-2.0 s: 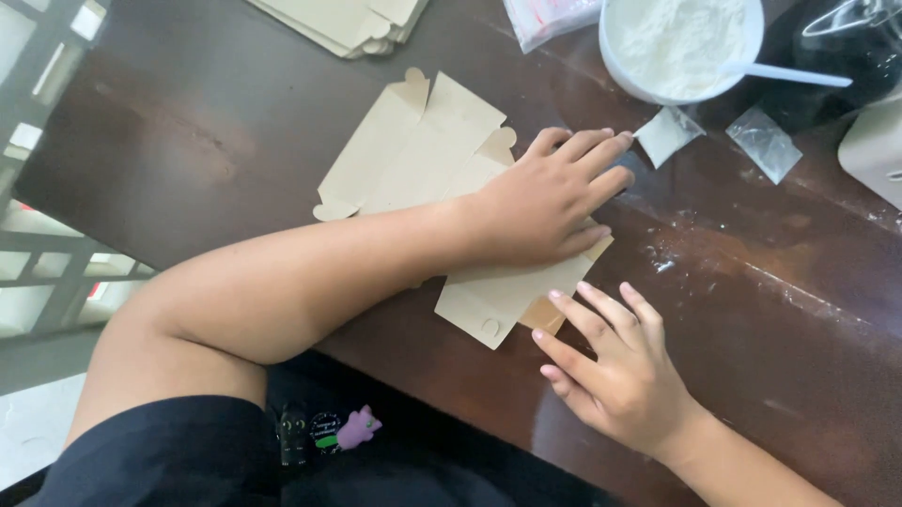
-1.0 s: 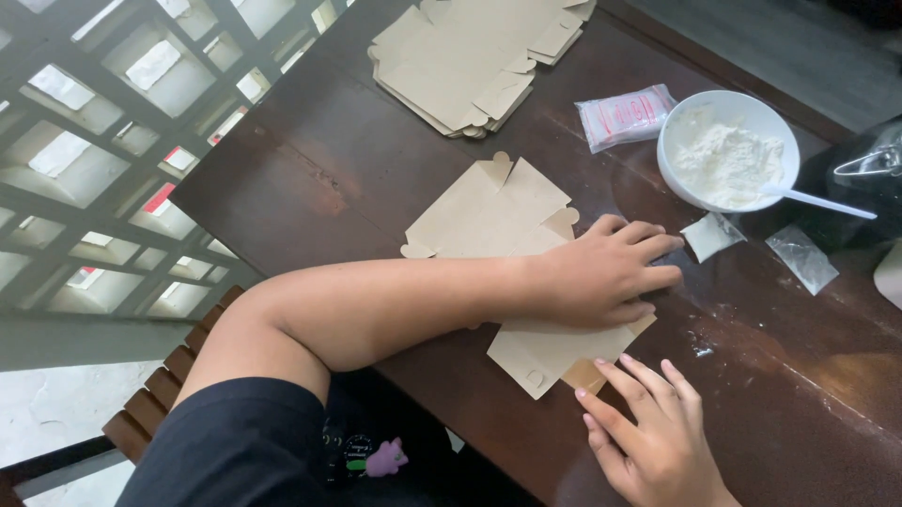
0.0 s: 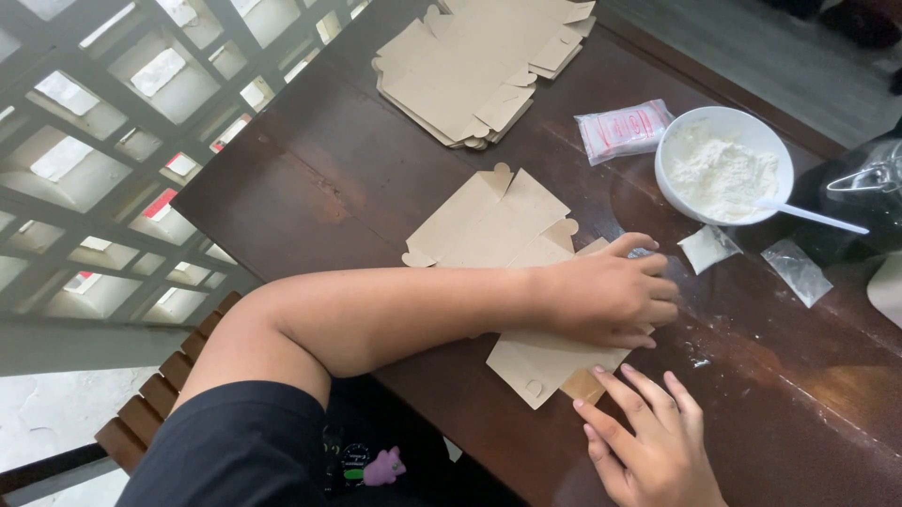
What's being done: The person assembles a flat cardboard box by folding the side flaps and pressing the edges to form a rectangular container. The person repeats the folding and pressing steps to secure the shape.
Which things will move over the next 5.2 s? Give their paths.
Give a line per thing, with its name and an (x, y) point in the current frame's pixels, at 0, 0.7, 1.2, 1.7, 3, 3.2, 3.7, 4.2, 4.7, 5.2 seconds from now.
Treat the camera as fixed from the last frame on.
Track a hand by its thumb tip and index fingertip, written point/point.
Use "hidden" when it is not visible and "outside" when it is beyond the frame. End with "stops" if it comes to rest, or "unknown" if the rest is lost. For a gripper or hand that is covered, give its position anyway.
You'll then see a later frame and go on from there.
flat brown cardboard box blank: (524, 286) (523, 287) (525, 286) (527, 281) (526, 278) (524, 277) (537, 280) (540, 277) stops
left hand: (653, 343)/(657, 321) (647, 349)/(650, 323) (656, 342)/(646, 323) (667, 345)/(644, 317) (641, 341)/(642, 327) (645, 342)/(640, 326) (679, 307)/(661, 300) (694, 364)/(676, 346) (665, 292)/(727, 311) (633, 295)/(645, 309)
right hand: (593, 429)/(580, 408) (599, 432)/(590, 416) (592, 429)/(578, 407) (590, 423)/(585, 413) (595, 425)/(583, 412) (608, 425)/(597, 407) (581, 435)/(646, 383) (579, 441)/(591, 396) (648, 384)/(679, 378) (609, 384)/(663, 352)

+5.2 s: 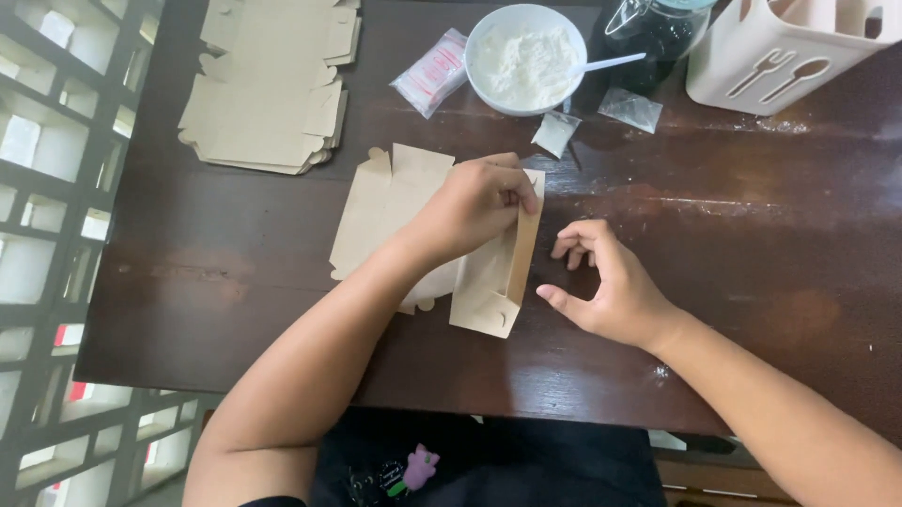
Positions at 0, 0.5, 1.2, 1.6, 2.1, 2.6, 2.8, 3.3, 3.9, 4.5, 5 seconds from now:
left hand: (516, 209)/(528, 215) (511, 218)/(525, 220) (516, 232)/(526, 222) (537, 224)/(532, 218) (531, 211)/(521, 218) (534, 216)/(520, 219) (533, 215)/(520, 220) (535, 220)/(527, 216) (534, 213)/(526, 219) stops
right hand: (539, 289)/(563, 239) (516, 303)/(542, 273) (504, 311)/(507, 300) (518, 323)/(513, 314) (540, 273)/(531, 266) (529, 305)/(513, 288) (543, 271)/(530, 256) (530, 305)/(520, 291) (506, 297)/(506, 288) (535, 253)/(533, 247) (535, 266)/(532, 258)

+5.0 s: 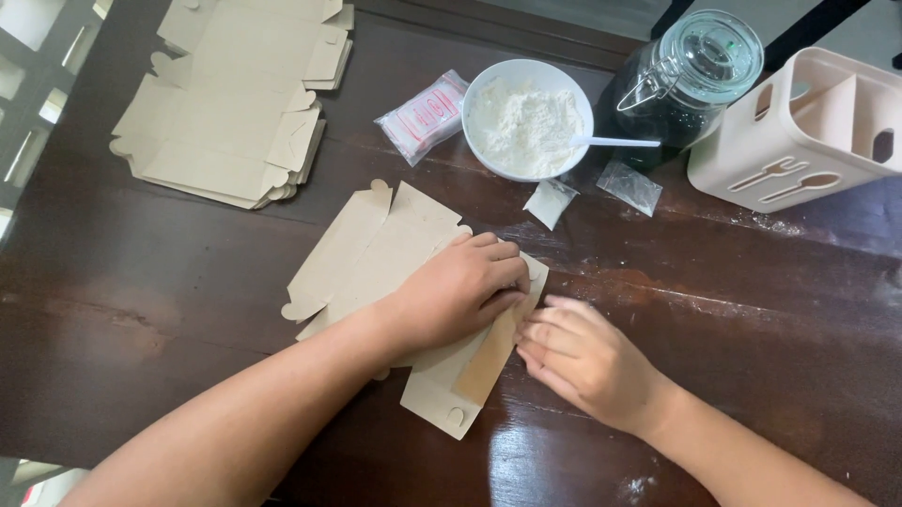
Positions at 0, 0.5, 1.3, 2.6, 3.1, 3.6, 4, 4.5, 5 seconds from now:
left hand: (522, 291)/(516, 297) (521, 289)/(514, 295) (521, 288)/(513, 294) (480, 370)/(507, 318) (462, 407)/(513, 302) (525, 370)/(513, 263) stops
right hand: (519, 356)/(516, 347) (505, 393)/(498, 380) (512, 372)/(508, 367) (503, 403)/(490, 385) (523, 345)/(520, 338) (482, 428)/(514, 327) (487, 380)/(515, 280) (495, 429)/(516, 330) (488, 380)/(511, 293)

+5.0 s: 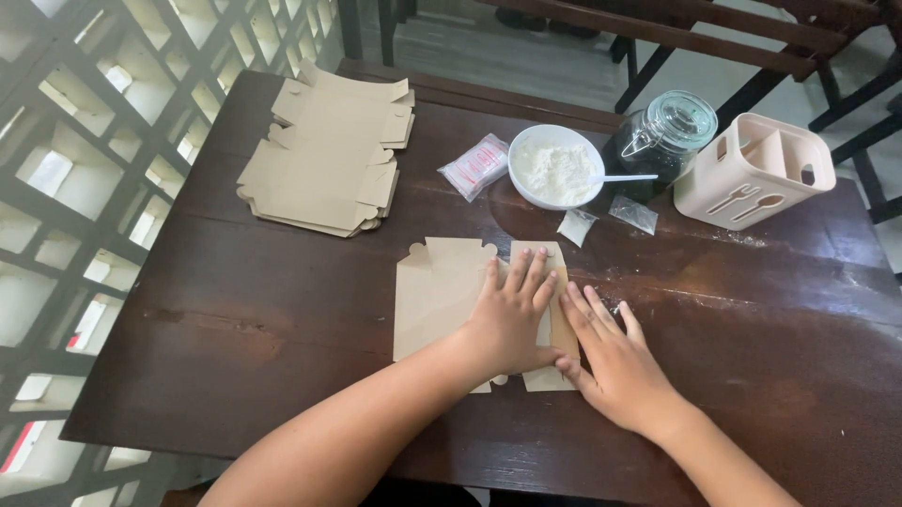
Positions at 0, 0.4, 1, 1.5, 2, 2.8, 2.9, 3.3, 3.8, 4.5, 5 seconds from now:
left hand: (570, 357)/(558, 271) (571, 357)/(557, 269) (574, 358)/(554, 269) (575, 358)/(552, 269) (538, 371)/(548, 274) (532, 373)/(559, 298) (537, 375)/(550, 302) (539, 378)/(552, 303) (537, 365)/(555, 307) (661, 277)/(678, 290) (729, 328)/(722, 304)
right hand: (551, 362)/(560, 293) (546, 358)/(553, 278) (555, 404)/(569, 326) (558, 346)/(553, 270) (552, 397)/(553, 353) (584, 392)/(565, 369) (581, 383)/(570, 365) (585, 355)/(576, 347) (587, 354)/(574, 342) (590, 341)/(577, 315) (592, 344)/(581, 337)

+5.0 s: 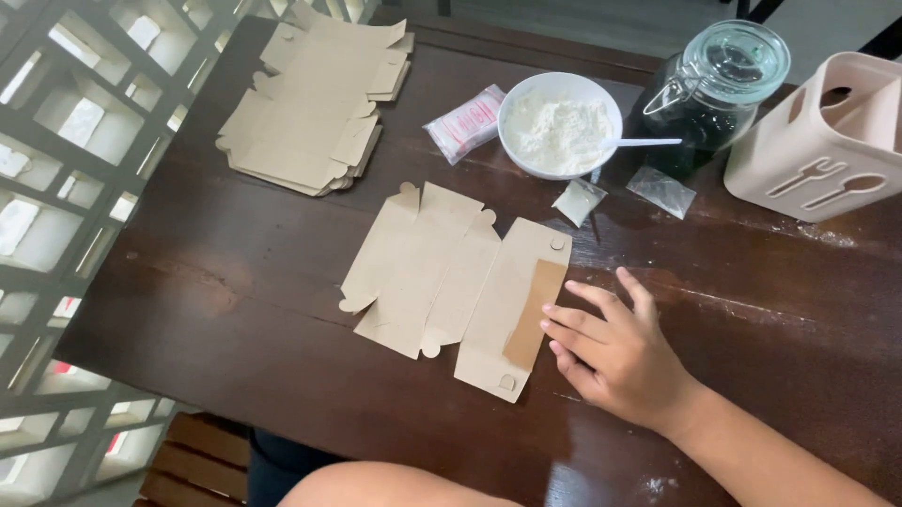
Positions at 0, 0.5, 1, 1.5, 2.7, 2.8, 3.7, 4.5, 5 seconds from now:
left hand: (673, 356)/(693, 320) (534, 255)/(561, 244) (555, 251)/(555, 244) stops
right hand: (555, 343)/(545, 333) (555, 328)/(548, 319) (553, 327)/(541, 315) (532, 373)/(521, 355) (528, 369)/(532, 336) (532, 364)/(529, 334) (540, 332)/(541, 277) (522, 359)/(542, 279) (534, 343)/(546, 272)

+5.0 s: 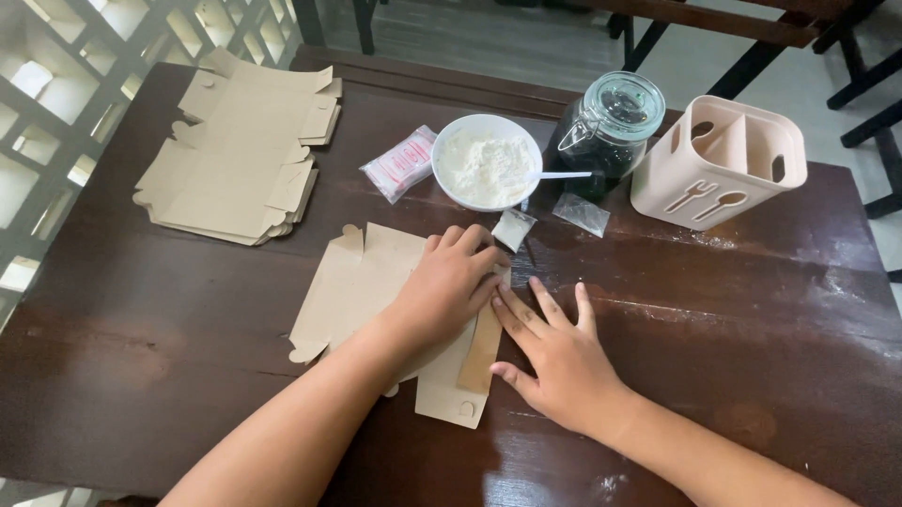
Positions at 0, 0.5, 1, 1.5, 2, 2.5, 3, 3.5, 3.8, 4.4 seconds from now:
right hand: (491, 368)/(494, 298) (478, 415)/(487, 337) (478, 405)/(490, 323) (483, 411)/(489, 328) (479, 425)/(492, 338) (486, 397)/(494, 319) (474, 449)/(485, 362) (474, 441)/(487, 351) (480, 420)/(485, 339) (474, 443)/(487, 359)

